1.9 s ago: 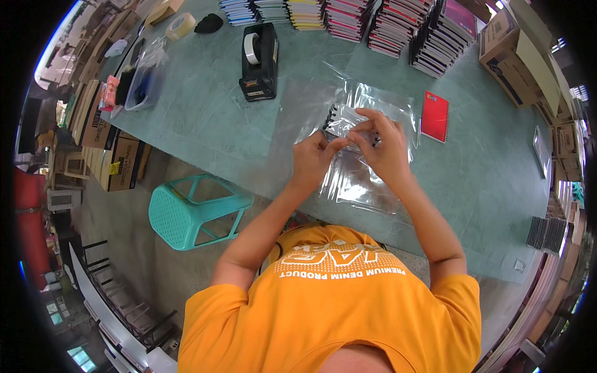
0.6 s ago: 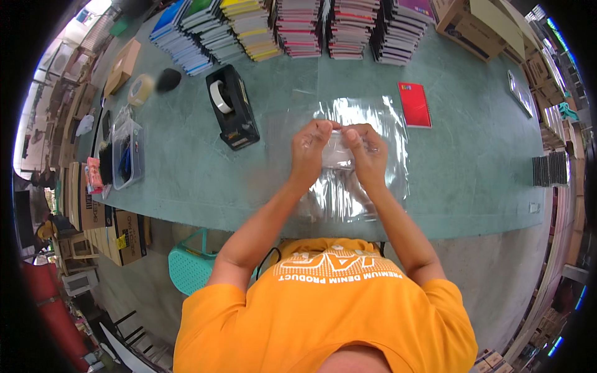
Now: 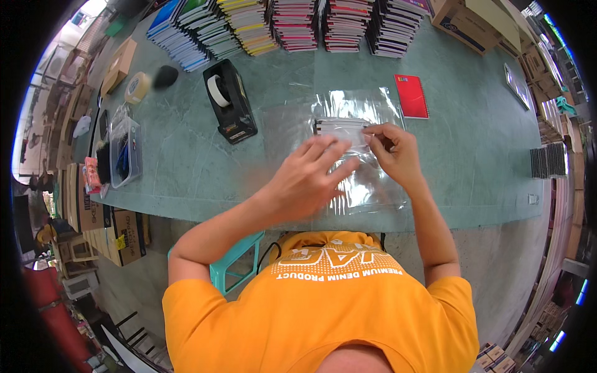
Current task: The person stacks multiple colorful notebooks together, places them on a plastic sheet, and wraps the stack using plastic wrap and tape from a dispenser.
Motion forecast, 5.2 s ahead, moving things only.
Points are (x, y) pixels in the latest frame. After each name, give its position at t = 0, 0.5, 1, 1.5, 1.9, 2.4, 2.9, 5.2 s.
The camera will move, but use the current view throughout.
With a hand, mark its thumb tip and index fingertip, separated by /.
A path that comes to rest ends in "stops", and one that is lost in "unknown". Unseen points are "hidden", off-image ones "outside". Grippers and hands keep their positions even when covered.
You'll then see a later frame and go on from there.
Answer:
left hand: (340, 187)/(351, 157) (345, 146)/(349, 135) (343, 77)/(336, 58) (330, 170)/(338, 157) (317, 200)/(330, 197) (333, 140)/(335, 138) (328, 119)/(336, 110) (324, 159)/(328, 151)
right hand: (374, 138)/(374, 124) (359, 163)/(381, 132) (382, 153)/(388, 142) (360, 161)/(355, 142) (359, 160)/(347, 144) (355, 163)/(343, 148) (356, 164)/(343, 148) (353, 157)/(345, 138)

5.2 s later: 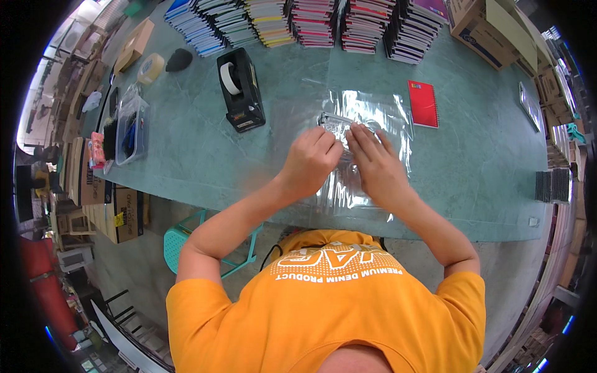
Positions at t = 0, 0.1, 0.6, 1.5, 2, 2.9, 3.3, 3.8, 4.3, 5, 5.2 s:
plastic-wrapped notebook bundle: (343, 133) (338, 133) (331, 141) (327, 146) (338, 138) (479, 184) (527, 177) (536, 175) (578, 170) (575, 188) (573, 178)
left hand: (329, 157)/(334, 149) (328, 161)/(335, 149) (340, 121)/(341, 116) (226, 138)/(224, 139) (340, 151)/(328, 159) (434, 239)/(458, 233) (437, 230)/(440, 224) (432, 230)/(434, 225) (430, 226)/(433, 221) (491, 220)/(480, 221) unknown
right hand: (358, 157)/(352, 137) (352, 147)/(342, 124) (345, 157)/(335, 131) (346, 151)/(330, 128) (351, 162)/(341, 120) (469, 179)/(480, 184) (506, 177)/(521, 177) (517, 185)/(533, 183) (567, 180)/(579, 176) (557, 172)/(566, 164) (475, 131)/(478, 123)

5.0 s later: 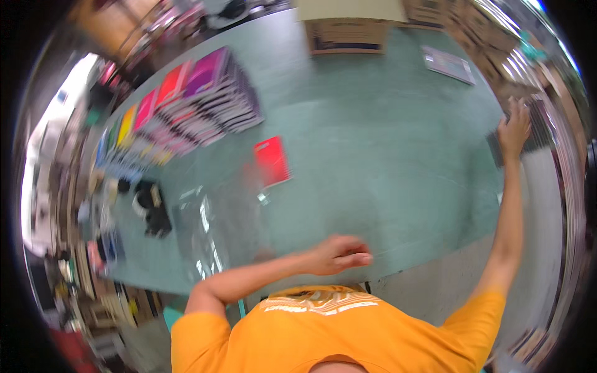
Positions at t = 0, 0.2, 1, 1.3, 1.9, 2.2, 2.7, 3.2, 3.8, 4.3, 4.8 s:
plastic-wrapped notebook bundle: (534, 121) (525, 112) stops
red spiral notebook: (271, 161) (271, 161) (282, 151) (185, 136) (127, 190) (143, 219) (116, 178) (153, 197) (145, 194) (152, 192) (162, 200)
stack of colorful notebooks: hidden hidden (107, 147) (108, 144) (125, 164) (149, 185) (179, 191) (157, 193) (159, 188) (165, 186) (175, 192)
green spiral notebook: hidden hidden (111, 143) (111, 143) (111, 143) (111, 143) (111, 143) (109, 141) (160, 186) (166, 184) (169, 168)
yellow spiral notebook: hidden hidden (123, 132) (123, 132) (123, 132) (123, 132) (123, 132) (123, 132) (122, 133) (122, 134) (178, 193)
left hand: (365, 263)/(362, 264) outside (100, 155)/(100, 160) (110, 146)/(108, 148) (116, 177)/(125, 163) (143, 208)/(141, 181) (104, 184)/(106, 176) (117, 150)/(113, 142) (132, 148)/(127, 137) (123, 147)/(120, 143) (150, 125)/(147, 116)
right hand: (504, 116)/(511, 97) (361, 148)/(364, 135) (312, 146)/(318, 141) (234, 118)/(244, 112) (133, 175)/(139, 175) (150, 190)/(160, 200) (177, 192)/(195, 163) (159, 193)/(166, 184) (162, 184)/(167, 176) (168, 175)/(171, 176) (174, 184)/(181, 182)

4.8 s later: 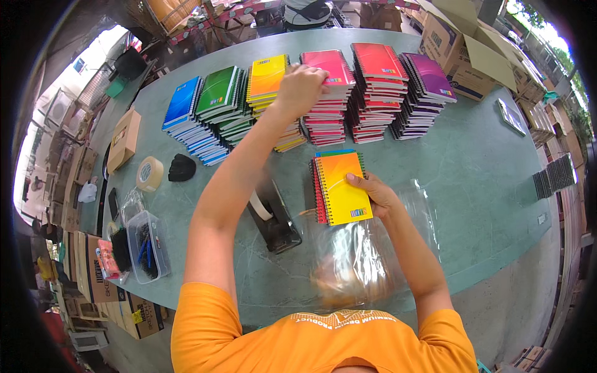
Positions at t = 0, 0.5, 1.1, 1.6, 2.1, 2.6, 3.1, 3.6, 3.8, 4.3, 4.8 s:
red spiral notebook: (319, 194) (331, 197) (347, 209) (370, 209) hidden hidden hidden hidden hidden hidden hidden
stack of colorful notebooks: (342, 186) (354, 191) (370, 203) (402, 201) (408, 206) (421, 223) (442, 217) (446, 192) (452, 195) (452, 203) (425, 250)
purple spiral notebook: hidden hidden hidden hidden hidden hidden hidden hidden (455, 82) (461, 73) (433, 253)
green spiral notebook: (341, 152) (358, 156) hidden hidden hidden hidden hidden hidden hidden hidden hidden
yellow spiral notebook: (345, 188) (356, 192) (373, 234) (386, 221) (386, 223) hidden hidden hidden hidden hidden hidden
pink spiral notebook: (326, 68) (315, 55) (377, 198) hidden hidden hidden hidden hidden hidden hidden hidden
left hand: (327, 86)/(322, 72) (311, 83)/(321, 74) (355, 125)/(371, 123) (381, 160)/(398, 166) (386, 68)/(394, 65) (378, 76)/(378, 70) (421, 181)/(439, 188) (429, 65)/(436, 59) (459, 142)/(470, 139) (439, 79)/(441, 65) (407, 264)/(419, 241)
right hand: (347, 176)/(338, 175) (363, 173)/(348, 177) (387, 192)/(370, 189) (413, 185)/(394, 178) (435, 184)/(410, 187) (440, 210)/(422, 203) (451, 204)/(431, 199) (457, 180)/(441, 179) (474, 167)/(455, 161) (465, 187)/(447, 182) (422, 211)/(402, 213)

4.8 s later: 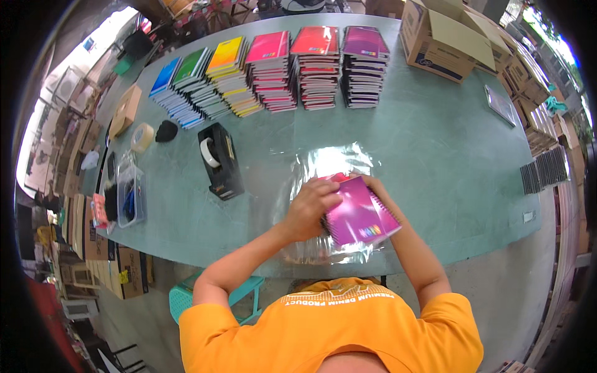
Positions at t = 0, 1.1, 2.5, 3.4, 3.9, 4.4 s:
stack of colorful notebooks: (354, 211) (313, 223) (311, 207) (316, 210) (313, 215) (327, 228)
purple spiral notebook: (359, 213) hidden (275, 128) stops
left hand: (335, 224)/(339, 196) (308, 245)/(299, 205) (266, 159)/(270, 165) (286, 232)/(273, 209) (312, 232)/(297, 200) (315, 233)/(309, 208)
right hand: (357, 173)/(341, 176) (307, 253)/(316, 201) (326, 214)/(337, 201) (318, 235)/(325, 201) (305, 241)/(320, 195) (325, 234)/(331, 204)

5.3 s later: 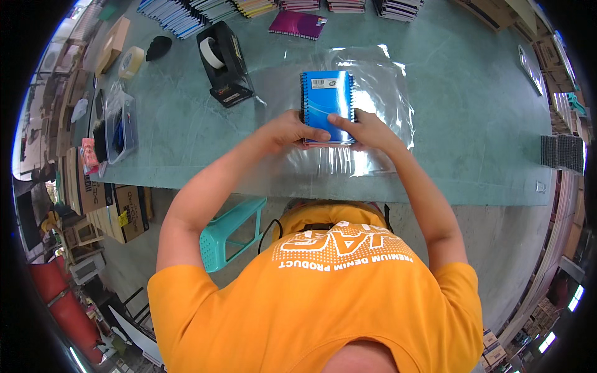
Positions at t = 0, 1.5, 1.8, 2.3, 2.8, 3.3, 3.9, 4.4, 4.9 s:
clear plastic sheet: (334, 114) (353, 114) (358, 109) (357, 116) (352, 116) (353, 119) (353, 119) (353, 115) (344, 114)
left hand: (328, 138)/(323, 128) (384, 164)/(376, 160) (384, 157)/(376, 150) (362, 149)/(362, 145) (323, 73)/(319, 72) (336, 82)/(337, 85) (357, 77)/(361, 74) (319, 83)/(327, 77) (292, 97)/(294, 102)
right hand: (329, 118)/(345, 132) (388, 138)/(395, 137) (379, 130)/(385, 148) (398, 132)/(395, 134) (367, 113)/(376, 119) (323, 126)/(332, 122) (333, 143)/(331, 123) (329, 138)/(330, 109) (329, 134)/(330, 100)

